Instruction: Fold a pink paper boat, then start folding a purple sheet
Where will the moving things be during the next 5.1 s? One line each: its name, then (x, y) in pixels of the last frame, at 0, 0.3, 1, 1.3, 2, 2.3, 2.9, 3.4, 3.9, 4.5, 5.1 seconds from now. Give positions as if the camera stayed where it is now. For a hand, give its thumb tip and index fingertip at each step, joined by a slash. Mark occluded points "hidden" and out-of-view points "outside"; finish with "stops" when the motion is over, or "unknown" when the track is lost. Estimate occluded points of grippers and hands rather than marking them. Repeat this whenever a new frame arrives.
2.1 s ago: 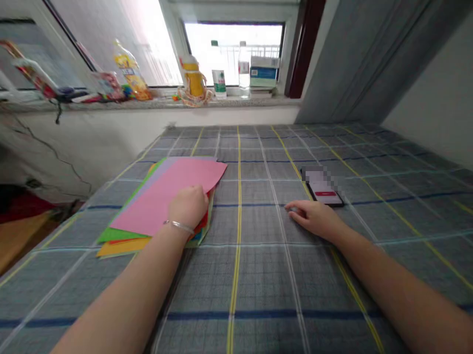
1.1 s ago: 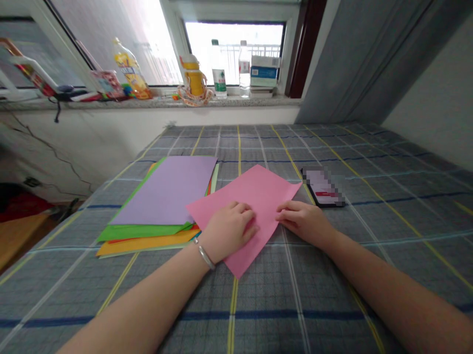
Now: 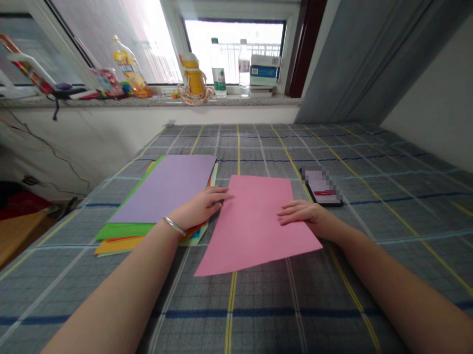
pink paper sheet: (259, 218) (261, 206) (267, 198) (266, 199) (264, 201) (263, 201) (268, 205) (266, 206) (267, 210) (268, 212) (268, 214)
left hand: (223, 203)/(234, 198) (223, 211)/(237, 200) (235, 197)/(232, 189) (234, 205)/(235, 195) (234, 201)/(238, 190) (236, 192)/(226, 174) (243, 199)/(239, 182) (235, 185)/(231, 188) (233, 185)/(235, 189) (238, 190)/(235, 182) (239, 190)/(235, 184)
right hand: (290, 224)/(281, 225) (298, 214)/(292, 217) (292, 201)/(292, 200) (290, 202)/(294, 187) (285, 203)/(293, 179) (285, 205)/(297, 177) (292, 191)/(290, 190) (291, 196)/(291, 190) (295, 194)/(299, 181) (296, 193)/(298, 184) (298, 190)/(300, 185)

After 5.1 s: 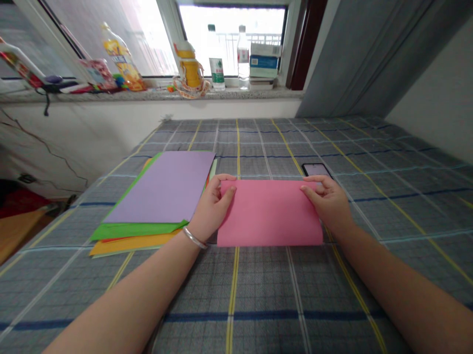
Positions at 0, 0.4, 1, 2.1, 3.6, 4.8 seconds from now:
left hand: (238, 188)/(235, 181) (237, 189)/(237, 184) (233, 189)/(236, 186) (245, 191)/(252, 187) (260, 204)/(259, 193) (258, 239)/(260, 199)
right hand: (301, 187)/(303, 182) (300, 188)/(299, 183) (292, 189)/(296, 185) (286, 187)/(286, 186) (259, 218)/(261, 186) (277, 236)/(271, 192)

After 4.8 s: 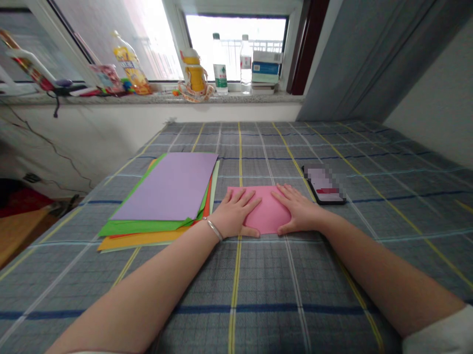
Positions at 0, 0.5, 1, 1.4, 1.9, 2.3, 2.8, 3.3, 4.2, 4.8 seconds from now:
pink paper sheet: (267, 209) (265, 209) (264, 209) (267, 207) (264, 206) (263, 204) (262, 202) (256, 194) stops
left hand: (259, 238)/(261, 199) (240, 237)/(243, 200) (237, 239)/(241, 202) (266, 238)/(267, 209) (266, 233)/(266, 229) (268, 229)/(265, 228) (267, 224)/(263, 223) (259, 213)/(256, 212) (257, 207)/(255, 207) (261, 212)/(260, 210)
right hand: (278, 235)/(272, 192) (286, 231)/(282, 197) (286, 230)/(282, 197) (281, 230)/(280, 197) (275, 232)/(276, 229) (276, 224)/(276, 227) (281, 220)/(281, 223) (293, 212)/(291, 215) (299, 210)/(296, 211) (276, 214)/(276, 215)

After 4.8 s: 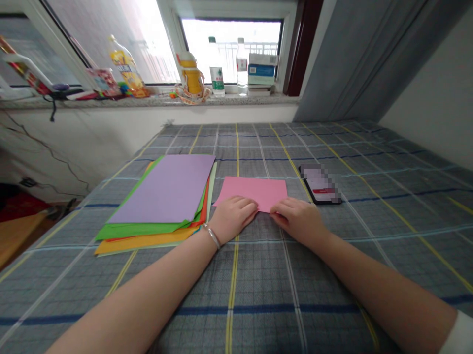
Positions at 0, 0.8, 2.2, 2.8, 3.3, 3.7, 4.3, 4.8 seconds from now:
pink paper sheet: (254, 195) (256, 195) (270, 194) (268, 197) (270, 198) (272, 198) (263, 200) (267, 204)
left hand: (258, 212)/(257, 211) (262, 215)/(258, 214) (239, 206)/(238, 207) (231, 215)/(228, 216) (246, 222)/(246, 219) (249, 217)/(236, 210) (238, 196)/(234, 184) (250, 200)/(257, 204)
right hand: (273, 214)/(273, 215) (273, 214)/(275, 217) (294, 213)/(292, 214) (294, 217)/(292, 218) (301, 213)/(293, 209) (307, 201)/(302, 202) (292, 211)/(290, 212) (281, 214)/(280, 215)

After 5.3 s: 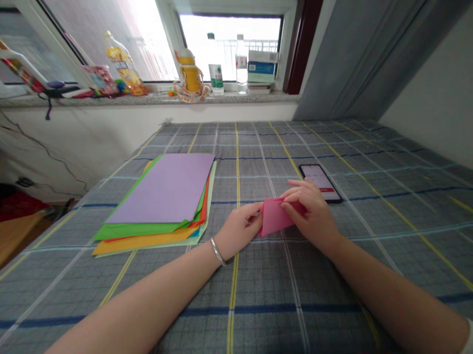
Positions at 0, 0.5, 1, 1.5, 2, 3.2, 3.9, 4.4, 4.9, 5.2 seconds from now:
pink paper sheet: (276, 215) (280, 209) (274, 211) (273, 210) (272, 210) (271, 212) (271, 211) (266, 208) stops
left hand: (265, 216)/(275, 211) (262, 217)/(276, 216) (266, 210)/(275, 202) (256, 201)/(265, 201) (247, 197)/(255, 193) (247, 199)/(253, 192) (244, 196)/(246, 189) (242, 194)/(246, 190) stops
right hand: (283, 204)/(285, 208) (291, 198)/(293, 203) (283, 204)/(284, 208) (281, 201)/(283, 199) (289, 193)/(292, 196) (284, 197)/(287, 191) (287, 198)/(285, 189) (279, 196)/(277, 191) (276, 194)/(273, 191) (277, 195)/(273, 193)

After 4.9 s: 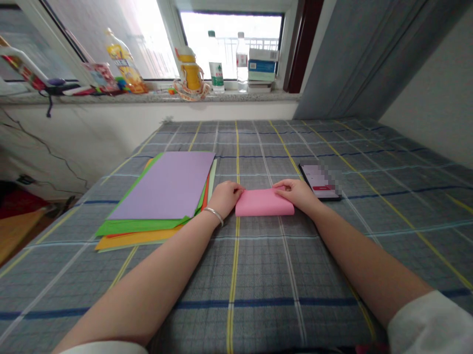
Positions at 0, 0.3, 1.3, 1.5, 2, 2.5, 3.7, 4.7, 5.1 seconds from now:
left hand: (241, 190)/(245, 192) (241, 190)/(245, 191) (255, 196)/(260, 198) (259, 198)/(260, 196) (260, 206)/(261, 192) (263, 212)/(265, 193) (243, 219)/(235, 218) (242, 218)/(232, 225) (239, 219)/(232, 222)
right hand: (275, 192)/(272, 189) (276, 192)/(272, 191) (270, 196)/(264, 195) (264, 195)/(265, 195) (260, 210)/(263, 194) (259, 218)/(263, 188) unknown

